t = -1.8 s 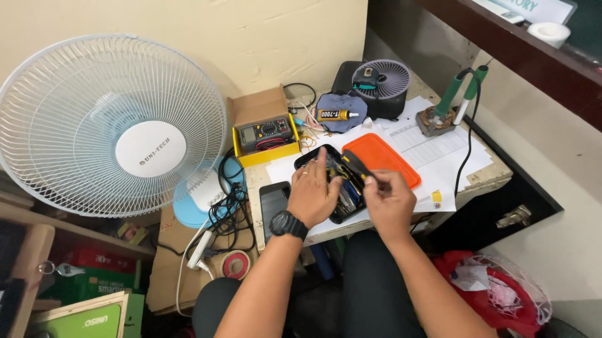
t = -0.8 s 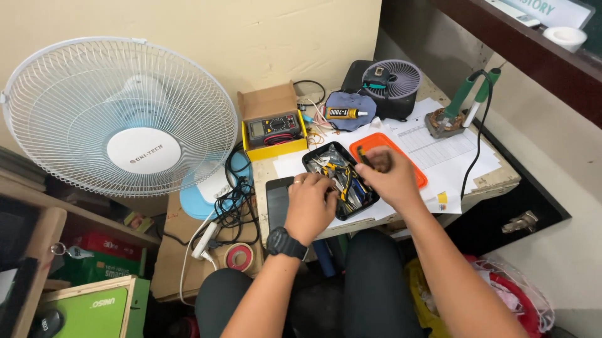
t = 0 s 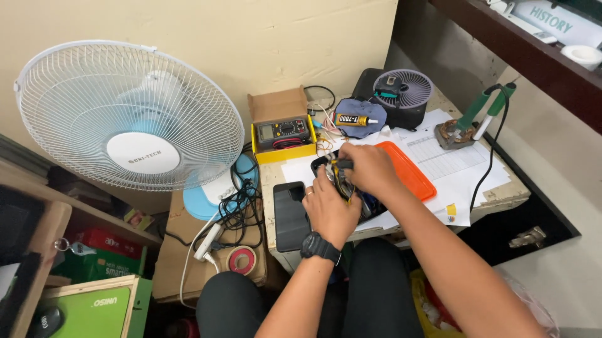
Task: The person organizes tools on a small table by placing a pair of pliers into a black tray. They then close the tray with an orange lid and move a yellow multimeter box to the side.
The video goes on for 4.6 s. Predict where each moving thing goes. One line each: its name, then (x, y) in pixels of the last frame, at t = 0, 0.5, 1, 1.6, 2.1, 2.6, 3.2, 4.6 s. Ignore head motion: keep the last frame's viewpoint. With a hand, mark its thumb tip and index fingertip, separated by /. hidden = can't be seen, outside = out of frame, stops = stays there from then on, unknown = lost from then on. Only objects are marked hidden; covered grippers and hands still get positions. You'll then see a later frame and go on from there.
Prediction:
yellow and black pliers: (342, 164) (352, 165) (351, 174) (359, 165) (356, 174) (362, 158) (337, 171) (348, 172)
left hand: (353, 199)/(322, 168) (353, 210)/(338, 189) (358, 230)/(343, 206) (376, 223)/(341, 180) (381, 215)/(346, 180) (378, 214)/(347, 180) (332, 199)/(318, 180) (334, 190)/(338, 176)
right hand: (347, 172)/(343, 158) (356, 175)/(352, 162) (367, 180)/(356, 170) (364, 175)/(356, 162) (370, 181)/(352, 164) (358, 166)/(356, 146) (333, 185)/(340, 150) (363, 183)/(357, 179)

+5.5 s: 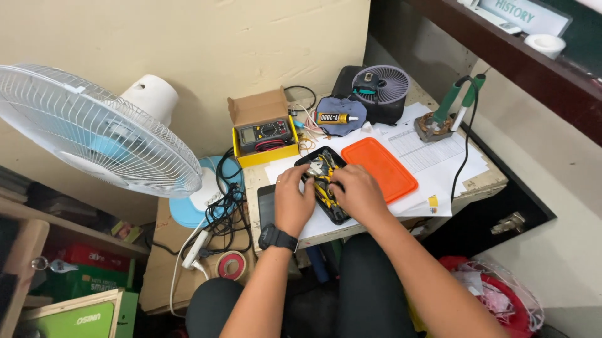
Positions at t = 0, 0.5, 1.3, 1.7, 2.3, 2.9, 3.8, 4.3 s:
yellow and black pliers: (326, 167) (322, 168) (339, 156) (338, 157) (347, 156) (356, 176) (365, 185) (370, 190)
yellow and black long-nose pliers: (325, 193) (325, 193) (325, 193) (325, 193) (325, 193) (325, 193) (325, 193) (335, 178)
left hand: (309, 179)/(309, 165) (311, 180)/(305, 164) (316, 187)/(313, 180) (340, 205)/(329, 194) (335, 201)/(328, 194) (323, 198)/(325, 187) (324, 202)/(321, 181) (330, 183)/(322, 185)
right hand: (334, 186)/(332, 181) (326, 183)/(325, 170) (352, 161)/(351, 159) (356, 159)/(350, 158) (370, 155)/(361, 156) (358, 152)/(354, 166) (351, 180)/(348, 180) (360, 180)/(356, 163)

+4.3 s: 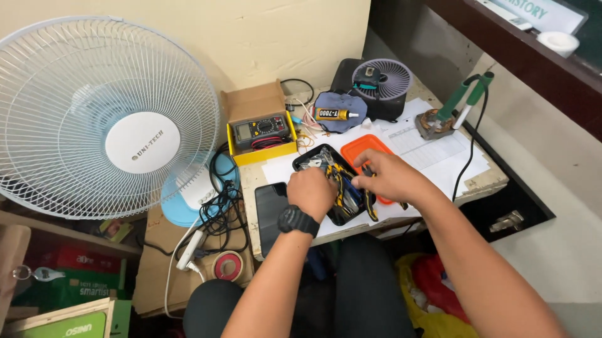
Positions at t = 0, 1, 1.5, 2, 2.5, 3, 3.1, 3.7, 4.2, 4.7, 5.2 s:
yellow and black pliers: (371, 192) (340, 172) (340, 173) (339, 185) (336, 190) (333, 178) (333, 180) (345, 191) stops
yellow and black long-nose pliers: (334, 178) (309, 162) (312, 164) (314, 164) (316, 162) (316, 162) (316, 163) (323, 166) (328, 164) (325, 167) (321, 178)
left hand: (329, 183)/(321, 185) (310, 180)/(311, 182) (312, 181)/(314, 182) (314, 181)/(315, 182) (316, 181)/(315, 182) (316, 180)/(315, 181) (316, 180)/(315, 181) (320, 180)/(317, 180) (318, 178)/(317, 174) (300, 151)/(310, 160) (312, 178)/(307, 163)
right hand: (360, 182)/(356, 164) (338, 166)/(334, 147) (343, 171)/(353, 169) (347, 177)/(346, 176) (344, 187)/(343, 184) (329, 198)/(328, 184) (329, 197)/(328, 181) (351, 166)/(347, 153) (349, 169)/(348, 154) (339, 154)/(332, 144) (327, 165)/(326, 153)

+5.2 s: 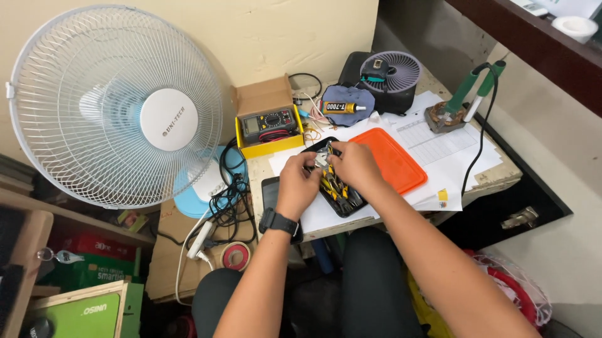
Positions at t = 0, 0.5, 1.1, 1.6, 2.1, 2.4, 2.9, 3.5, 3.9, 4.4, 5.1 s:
orange plastic lid: (388, 161) (388, 161) (379, 161) (390, 143) (355, 141) (334, 172) (336, 175) stops
left hand: (318, 171)/(313, 155) (317, 178)/(312, 159) (318, 199)/(313, 181) (333, 222)/(332, 205) (307, 176)/(300, 165) (298, 158)/(295, 152) (301, 156)/(297, 152) (300, 154)/(301, 151) (301, 156)/(300, 153) (300, 156)/(300, 153) (340, 200)/(340, 213)
right hand: (333, 158)/(333, 146) (331, 178)/(334, 162) (386, 164)/(393, 149) (383, 173)/(397, 151) (386, 154)/(373, 141) (364, 173)/(361, 160) (366, 174)/(363, 168) (350, 152)/(349, 148) (324, 138)/(328, 143) (355, 161)/(360, 174) (358, 159)/(363, 171)

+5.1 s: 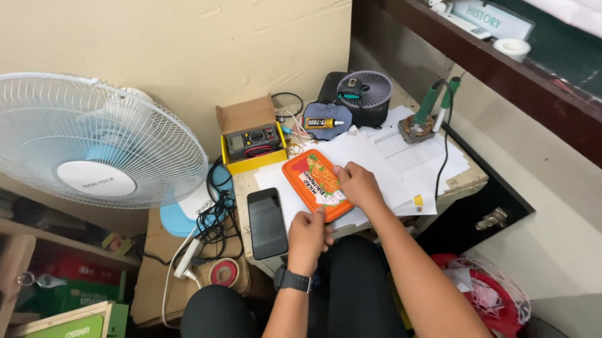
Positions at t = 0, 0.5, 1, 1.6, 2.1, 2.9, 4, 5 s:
black plastic tool tray: (320, 188) (318, 188) (324, 190) (326, 188) (334, 185) (369, 143) stops
orange plastic lid: (320, 184) (318, 184) (324, 186) (326, 184) (332, 181) (370, 138) stops
black smartphone: (267, 223) (267, 223) (267, 223) (267, 223) (267, 223) (260, 224) outside outside
left hand: (321, 208)/(322, 221) (317, 209)/(314, 223) (302, 187)/(302, 196) (305, 187)/(305, 196) (308, 196)/(315, 201) (248, 255)/(256, 251) outside outside
right hand: (337, 169)/(342, 181) (334, 167)/(346, 182) (349, 176)/(348, 180) (324, 145)/(330, 152) (358, 167)/(358, 170) (255, 225)/(268, 190) outside outside

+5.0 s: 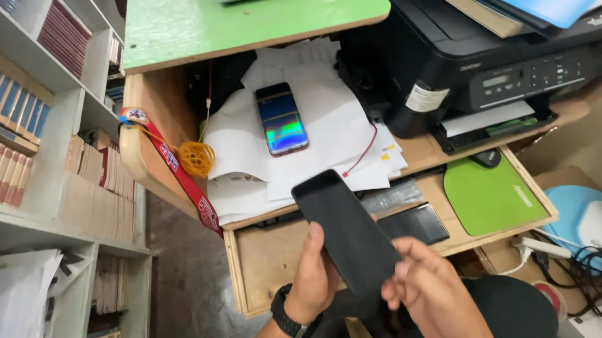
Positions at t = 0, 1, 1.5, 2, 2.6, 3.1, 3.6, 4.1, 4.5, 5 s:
black smartphone: (346, 233) (327, 107) (327, 107) hidden hidden hidden hidden hidden hidden hidden
left hand: (313, 224)/(357, 209) (361, 264)/(363, 242) (386, 286)/(388, 272) unknown
right hand: (397, 261)/(391, 249) (344, 141)/(348, 120) (462, 300)/(450, 286) outside outside outside outside outside outside outside

